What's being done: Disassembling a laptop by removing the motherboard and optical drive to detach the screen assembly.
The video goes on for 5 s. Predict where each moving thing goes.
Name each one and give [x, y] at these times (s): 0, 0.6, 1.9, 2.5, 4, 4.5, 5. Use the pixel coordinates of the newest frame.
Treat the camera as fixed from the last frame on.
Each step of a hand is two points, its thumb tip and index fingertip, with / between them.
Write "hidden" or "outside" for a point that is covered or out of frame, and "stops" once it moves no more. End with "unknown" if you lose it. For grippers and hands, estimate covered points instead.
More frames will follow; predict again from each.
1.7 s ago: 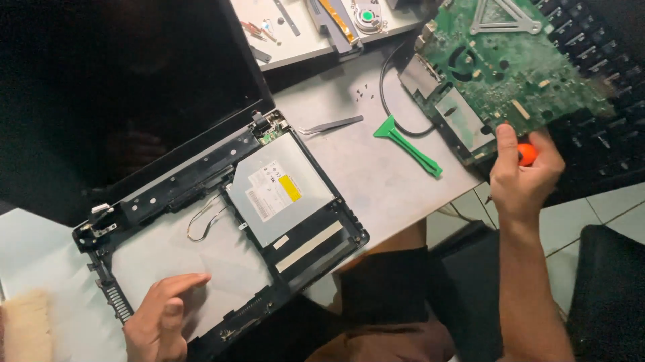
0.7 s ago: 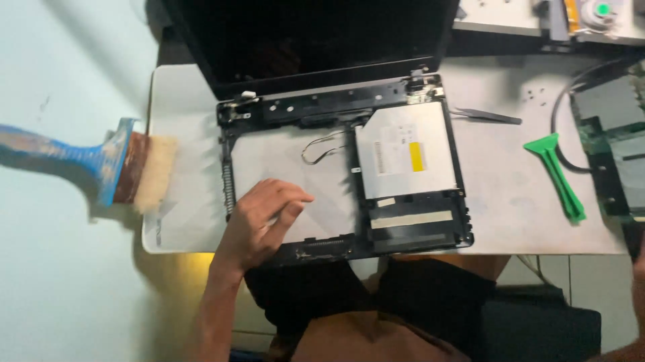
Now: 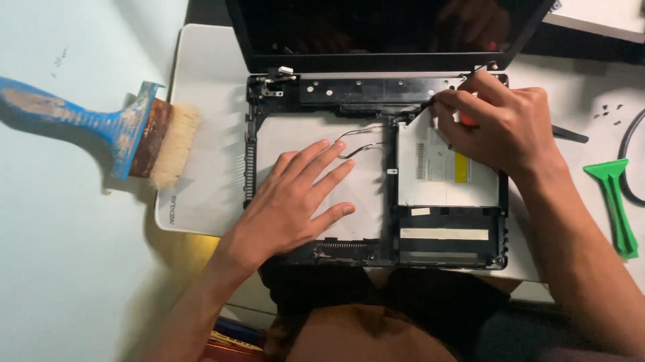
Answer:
silver optical drive: [446, 163] [446, 163] [446, 163] [446, 163] [455, 149] [461, 151] [464, 147]
orange-handled screwdriver: [467, 118] [534, 127] [535, 122] [556, 115] [540, 112] [547, 120] [546, 112]
open black laptop: [375, 106] [375, 106] [383, 105] [394, 102] [389, 102] [391, 103] [386, 100]
left hand: [354, 206]/[351, 157] [406, 100]/[406, 73] [413, 102]/[396, 75] [427, 197]/[437, 102] [399, 167]/[396, 162] [402, 169]/[403, 163] [406, 170]/[409, 166]
right hand: [443, 102]/[445, 98] [486, 113]/[540, 147] [481, 132]/[496, 113] [541, 88]/[507, 104] [500, 97]/[500, 99] [564, 81]/[507, 90] [554, 82]/[515, 92]

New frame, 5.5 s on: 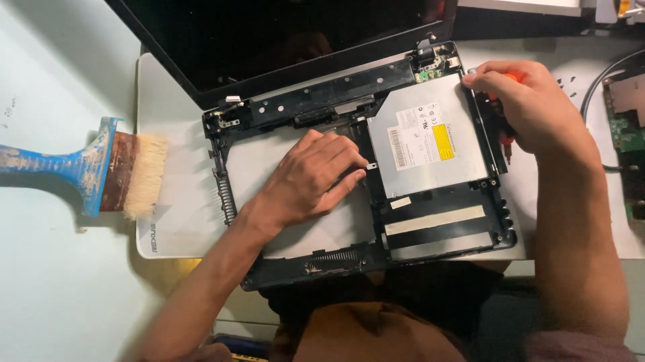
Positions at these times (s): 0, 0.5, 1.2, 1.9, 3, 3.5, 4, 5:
silver optical drive: [431, 138] [471, 140] [543, 134] [604, 132] outside outside stops
orange-handled screwdriver: [507, 106] [539, 97] [633, 93] outside outside outside [469, 140] [532, 15]
open black laptop: [335, 106] [330, 105] [339, 107] [341, 111] [348, 103] [348, 103] [342, 106] [325, 97]
left hand: [361, 171]/[360, 165] [354, 175]/[359, 169] [363, 180]/[365, 177] [368, 180]/[371, 174] [373, 177]/[380, 168] [374, 178]/[377, 172] [372, 174]/[359, 172] [403, 113]/[407, 87]
right hand: [478, 79]/[470, 94] [506, 94]/[498, 101] [585, 83]/[597, 75] outside outside outside [457, 120]/[469, 87] [511, 20]/outside

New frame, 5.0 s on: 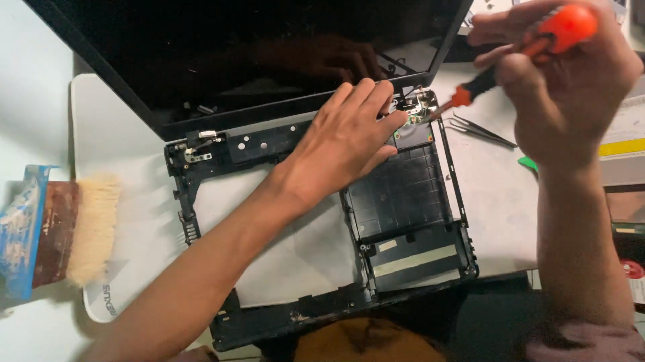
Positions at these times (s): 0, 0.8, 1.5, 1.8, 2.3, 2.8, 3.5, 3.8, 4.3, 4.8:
orange-handled screwdriver: [514, 58] [446, 90] [432, 110] [432, 108] [422, 119] [419, 123] [413, 84] [410, 90] [414, 101] [418, 113]
open black laptop: [307, 136] [321, 140] [329, 138] [329, 138] [306, 152] [313, 143] [301, 129] [305, 127] [306, 123] [312, 121]
left hand: [387, 145]/[392, 121] [386, 147]/[395, 119] [338, 71]/[343, 54] [68, 40]/outside [128, 41]/[142, 38] [97, 24]/[106, 10] [100, 28]/[114, 20] [120, 29]/[126, 35] [390, 164]/[388, 117] [389, 155]/[389, 127]
right hand: [494, 62]/[531, 18] [428, 93]/[448, 78] [416, 125]/[428, 106] [416, 120]/[425, 102] [408, 132]/[420, 116] [404, 127]/[421, 115] [408, 93]/[424, 80] [407, 102]/[426, 94] [401, 90]/[432, 97] [398, 115]/[425, 98]

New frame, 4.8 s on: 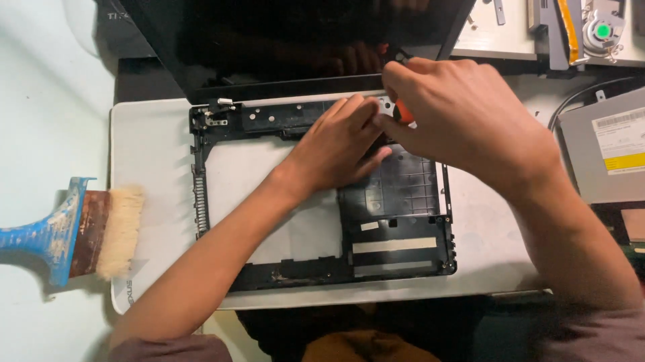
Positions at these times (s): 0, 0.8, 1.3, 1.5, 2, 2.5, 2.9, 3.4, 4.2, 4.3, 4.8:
orange-handled screwdriver: [404, 111] [423, 92] [416, 94] [423, 91] [410, 98] [426, 89] [421, 91] [423, 93] [442, 85] [448, 75] [456, 71]
left hand: [384, 153]/[383, 126] [376, 151]/[395, 113] [377, 150]/[396, 114] [378, 149]/[392, 128] [380, 151]/[391, 134] [381, 151]/[394, 133] [377, 151]/[388, 132] [377, 150]/[387, 132] [387, 136]/[382, 128] [381, 130]/[376, 133] [397, 144]/[394, 117]
right hand: [386, 112]/[410, 97] [396, 104]/[430, 83] [404, 108]/[412, 72] [397, 92]/[429, 75] [407, 118]/[408, 73] [406, 89]/[434, 73] [418, 108]/[425, 74] [418, 107]/[424, 64] [422, 91]/[429, 73] [429, 83]/[434, 83] [441, 74]/[454, 61]

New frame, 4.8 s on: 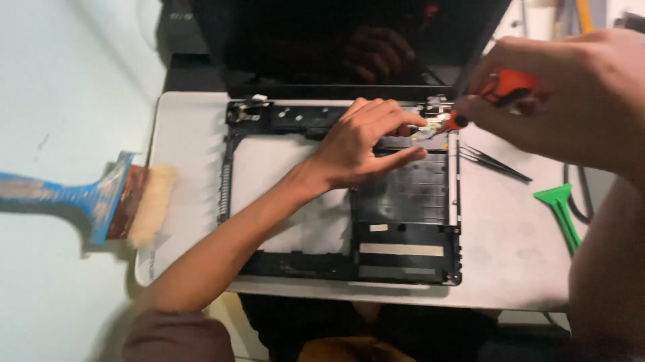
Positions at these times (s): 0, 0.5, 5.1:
orange-handled screwdriver: [494, 96] [622, 77] hidden
left hand: [427, 156]/[427, 130] [475, 174]/[467, 170] [355, 193]/[356, 143]
right hand: [479, 97]/[493, 86] [581, 88]/[611, 73] unknown

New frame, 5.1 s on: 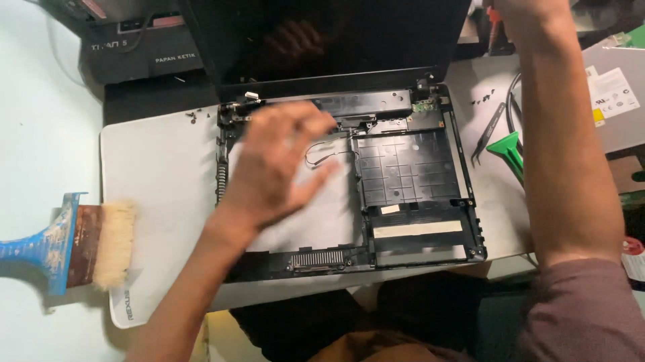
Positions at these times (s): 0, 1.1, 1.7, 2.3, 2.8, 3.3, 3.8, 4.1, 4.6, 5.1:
orange-handled screwdriver: hidden [510, 47] [528, 66] [482, 48] [482, 55] [483, 58] [484, 55] [481, 58] [481, 57] [474, 61]
open black laptop: [335, 116] [336, 132] [339, 129] [330, 114] [325, 114] [332, 113] [328, 115] stops
left hand: [335, 171]/[326, 122] [404, 270]/[417, 204] [418, 173]/[421, 147] [419, 129]/[421, 96] [418, 127]/[426, 88] [420, 128]/[424, 98] [417, 127]/[421, 99] stops

